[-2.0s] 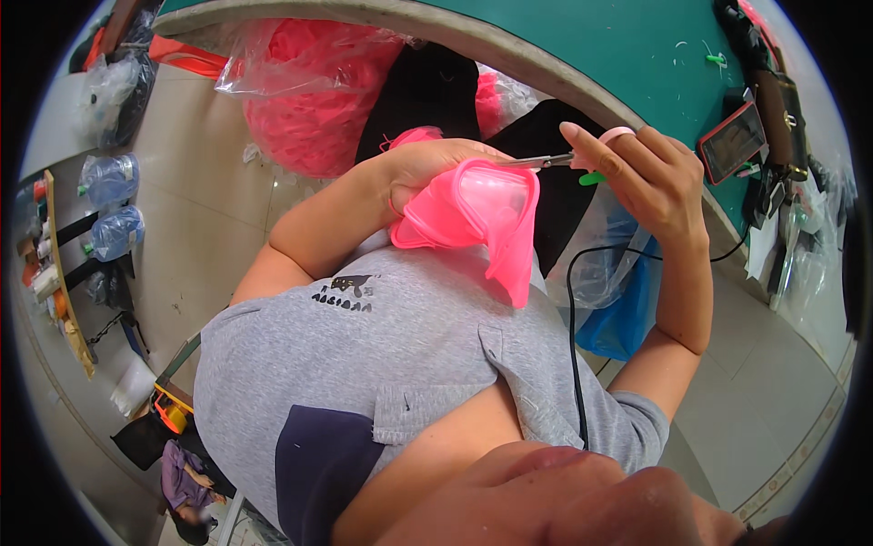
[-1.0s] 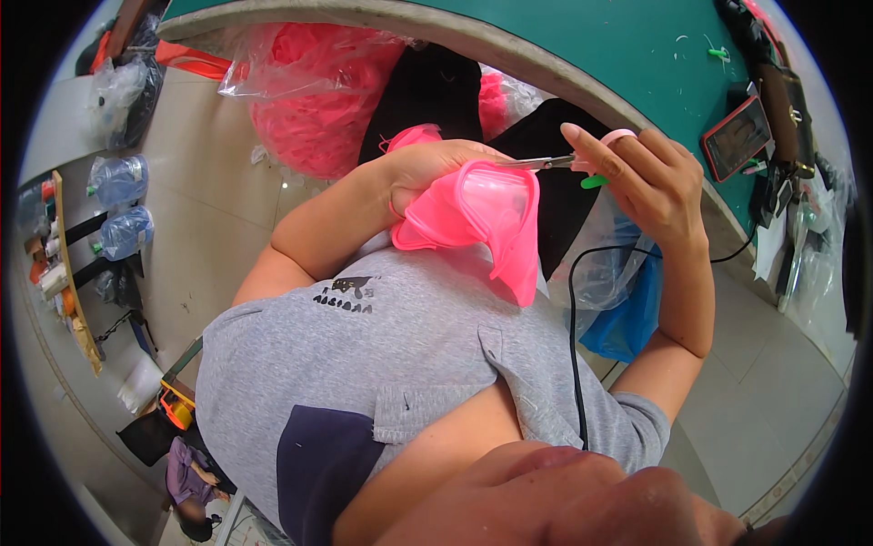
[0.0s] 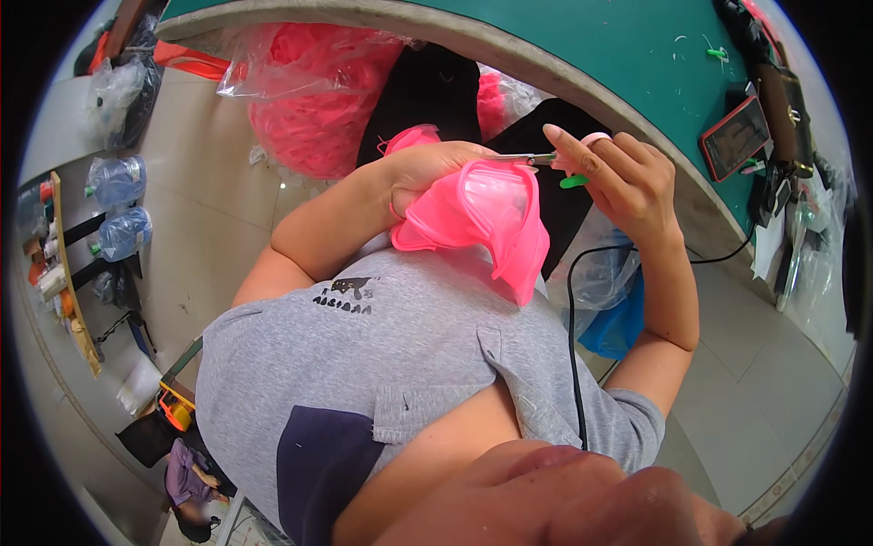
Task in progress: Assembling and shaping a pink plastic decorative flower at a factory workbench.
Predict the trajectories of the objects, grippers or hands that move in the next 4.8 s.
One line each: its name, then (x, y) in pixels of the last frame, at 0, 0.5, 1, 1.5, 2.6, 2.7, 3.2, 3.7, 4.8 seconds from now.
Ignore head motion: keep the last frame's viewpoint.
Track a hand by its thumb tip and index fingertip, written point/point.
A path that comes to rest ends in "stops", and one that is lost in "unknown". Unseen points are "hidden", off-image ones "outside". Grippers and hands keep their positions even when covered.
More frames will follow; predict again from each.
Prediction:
pink silicone goggle-shaped piece: (479, 218) (490, 154) (508, 141) (503, 134) (498, 166) (497, 167) (489, 181) (493, 177) (489, 119)
small pink-handled scissors: (548, 160) (655, 44) (623, 60) (599, 58) (614, 79) (598, 128) (578, 175) (603, 123) (626, 45)
green-handled pick tool: (574, 182) (675, 55) (641, 58) (688, 64) (635, 93) (624, 147) (616, 177) (639, 139) (629, 186)
left hand: (507, 155)/(527, 175) (488, 98)/(522, 112) (476, 81)/(521, 94) (481, 94)/(520, 86) (507, 135)/(515, 136) (509, 142)/(518, 139) (514, 158)/(524, 152) (516, 147)/(522, 150) (488, 149)/(497, 99)
right hand: (572, 162)/(554, 124) (656, 62)/(662, 52) (622, 58)/(630, 50) (658, 55)/(629, 59) (625, 108)/(622, 87) (617, 148)/(605, 114) (619, 196)/(589, 157) (623, 154)/(606, 117) (587, 167)/(582, 148)

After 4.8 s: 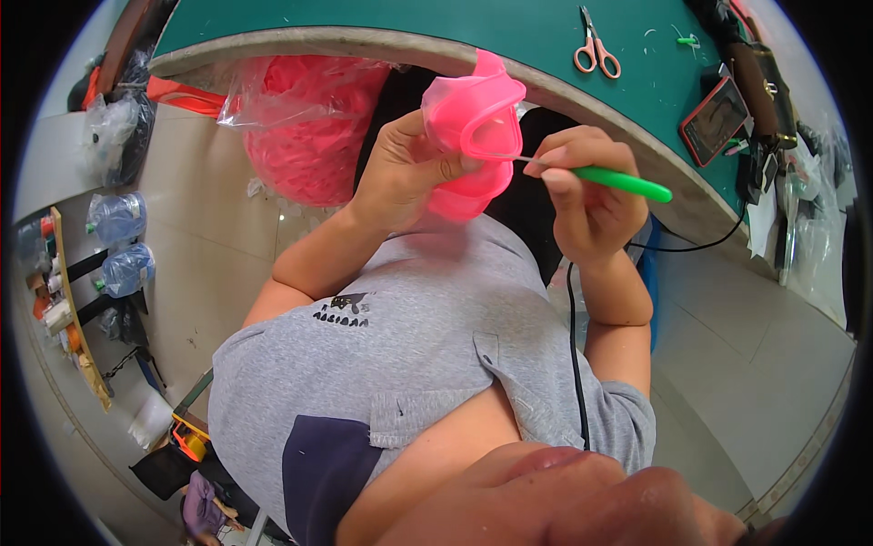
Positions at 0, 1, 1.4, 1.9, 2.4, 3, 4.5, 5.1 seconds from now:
pink silicone goggle-shaped piece: (472, 134) (406, 130) (426, 140) (426, 139) (407, 103) (386, 110) (481, 141) (447, 110)
green-handled pick tool: (607, 179) (743, 154) (670, 114) (510, 129) (718, 292) (714, 228) (578, 135) (606, 147)
left hand: (474, 161)/(478, 114) (342, 140)/(361, 57) (360, 166)/(423, 44) (381, 176)/(444, 69) (406, 112)/(395, 33) (399, 138)/(379, 51) (423, 97)/(488, 99) (373, 82)/(434, 67)
right hand: (565, 166)/(559, 150) (718, 113)/(719, 109) (625, 94)/(610, 86) (471, 119)/(469, 117) (719, 288)/(706, 267) (682, 188)/(683, 178) (558, 88)/(555, 75) (592, 119)/(589, 101)

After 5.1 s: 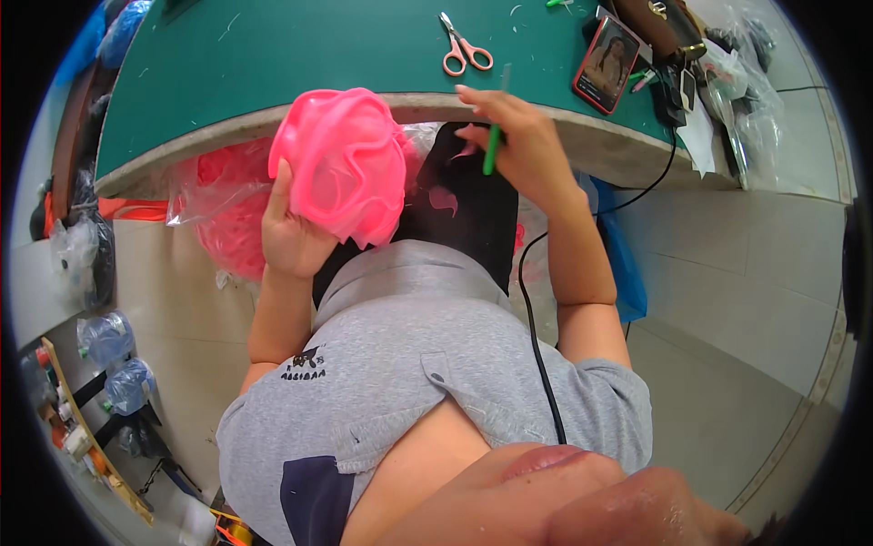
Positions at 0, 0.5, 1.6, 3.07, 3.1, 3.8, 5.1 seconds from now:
pink silicone goggle-shaped piece: (344, 164) (347, 167) (320, 164) (327, 175) (326, 175) (355, 182) (355, 200)
green-handled pick tool: (494, 139) (435, 141) (451, 125) (405, 193) (400, 193) (484, 45) (499, 80)
left hand: (274, 163)/(321, 129) (315, 164)/(357, 129) (269, 161)/(323, 118) (265, 159)/(321, 117) (282, 173)/(325, 124) (341, 236)/(354, 150) (318, 271)/(350, 190)
right hand: (471, 120)/(464, 104) (389, 135)/(407, 138) (413, 119)/(412, 105) (364, 190)/(361, 172) (363, 192)/(360, 172) (437, 34)/(442, 31) (453, 66)/(450, 61)

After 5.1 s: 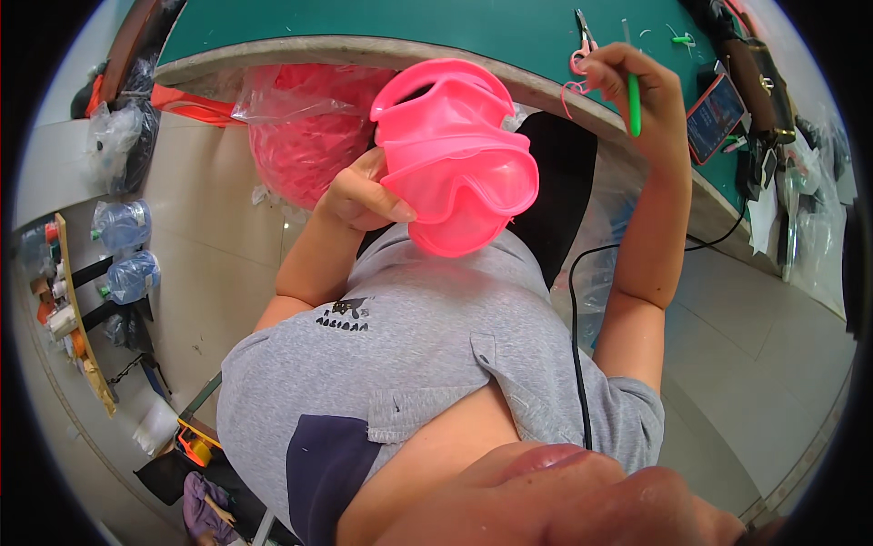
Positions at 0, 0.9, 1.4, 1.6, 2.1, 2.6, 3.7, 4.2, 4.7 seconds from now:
pink silicone goggle-shaped piece: (454, 156) (445, 153) (462, 138) (443, 119) (445, 133) (481, 142) (529, 154) (476, 150) (473, 122)
green-handled pick tool: (633, 96) (539, 205) (630, 172) (592, 179) (589, 171) (604, 193) (622, 205) (559, 229) (535, 243)
clear bag of pink pieces: (307, 131) (307, 131) (307, 131) (307, 131) (307, 131) (305, 140) (256, 193) (268, 156) (264, 163)
left hand: (391, 216)/(450, 143) (386, 189)/(448, 116) (439, 187)/(461, 122) (449, 185)/(466, 123) (463, 177)/(478, 129) (345, 106)/(338, 89) (271, 260)/(273, 257) (286, 227)/(275, 219) (477, 183)/(496, 127)
right hand: (596, 63)/(590, 58) (522, 205)/(522, 193) (614, 155)/(579, 131) (550, 160)/(540, 149) (530, 152)/(522, 123) (544, 133)/(564, 131) (568, 148)/(592, 145) (520, 161)/(531, 162) (505, 183)/(507, 169)

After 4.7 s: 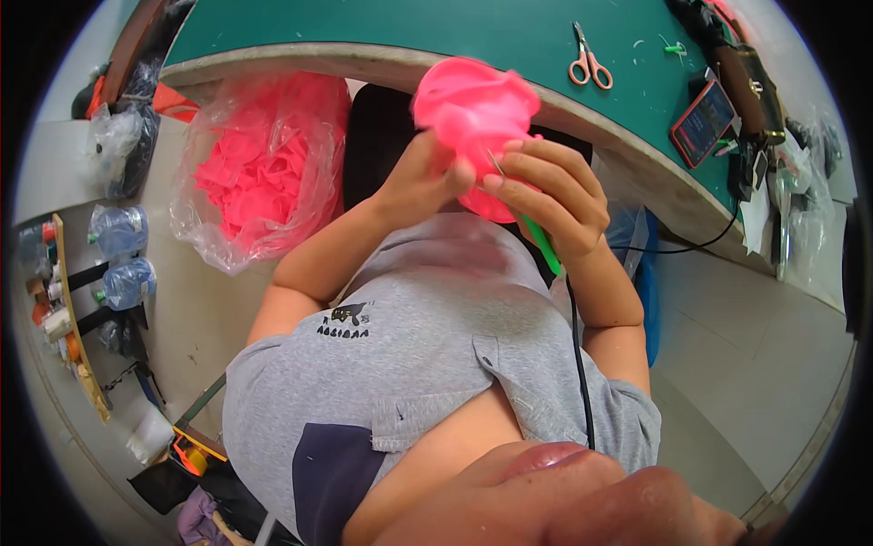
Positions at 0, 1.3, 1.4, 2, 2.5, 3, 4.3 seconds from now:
pink silicone goggle-shaped piece: (477, 126) (471, 128) (470, 131) (477, 135) (490, 156) (493, 169) (478, 145)
green-handled pick tool: (537, 238) (579, 188) (580, 186) (579, 182) (574, 168) (605, 181) (595, 181)
left hand: (482, 182)/(497, 131) (464, 176)/(453, 122) (468, 180)/(455, 127) (462, 171)/(457, 124) (443, 112)/(476, 102) (421, 96)/(489, 107) (482, 155)/(486, 117)
right hand: (508, 183)/(511, 168) (533, 163)/(536, 148) (531, 165)/(536, 147) (530, 158)/(536, 147) (549, 120)/(552, 111) (578, 139)/(568, 129) (536, 169)/(540, 162)

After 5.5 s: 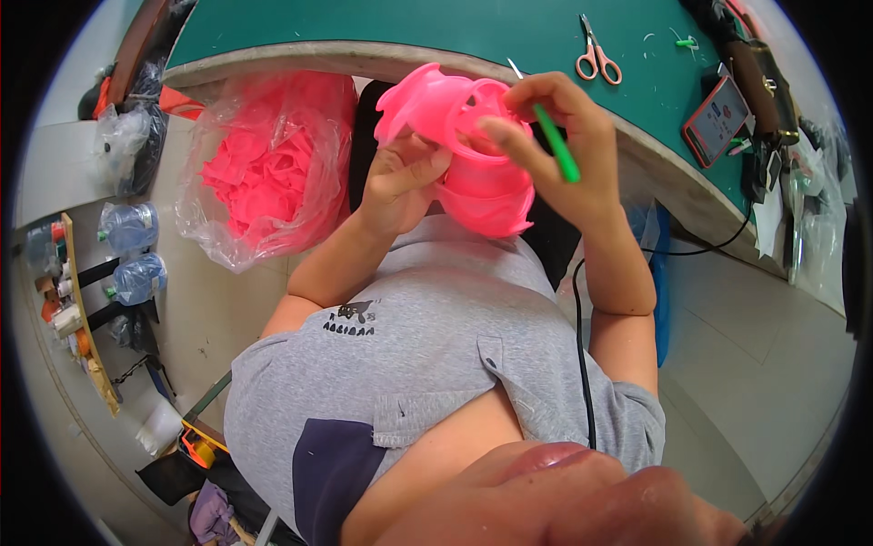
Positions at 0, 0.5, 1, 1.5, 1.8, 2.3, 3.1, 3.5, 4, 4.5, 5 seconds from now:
pink silicone goggle-shaped piece: (461, 145) (447, 114) (447, 131) (445, 127) (426, 108) (464, 135) (483, 134) (483, 142) (482, 125) (463, 133) (444, 130)
green-handled pick tool: (551, 135) (596, 143) (554, 132) (601, 174) (657, 308) (581, 151) (550, 166) (564, 172) (757, 197) (732, 182) (706, 168)
left hand: (435, 151)/(447, 93) (368, 93)/(401, 85) (462, 174)/(476, 119) (432, 126)/(445, 55) (449, 117)/(436, 63) (423, 127)/(447, 77) (477, 184)/(494, 100) (466, 172)/(489, 106) (413, 154)/(447, 80) (344, 158)/(423, 85) (358, 159)/(415, 87)
right hand: (509, 115)/(518, 100) (554, 107)/(562, 106) (512, 116)/(530, 105) (547, 129)/(573, 136) (667, 257)/(685, 275) (537, 140)/(548, 120) (518, 137)/(528, 117) (537, 131)/(539, 123) (762, 183)/(757, 180) (816, 210)/(811, 214) (691, 121)/(685, 105)

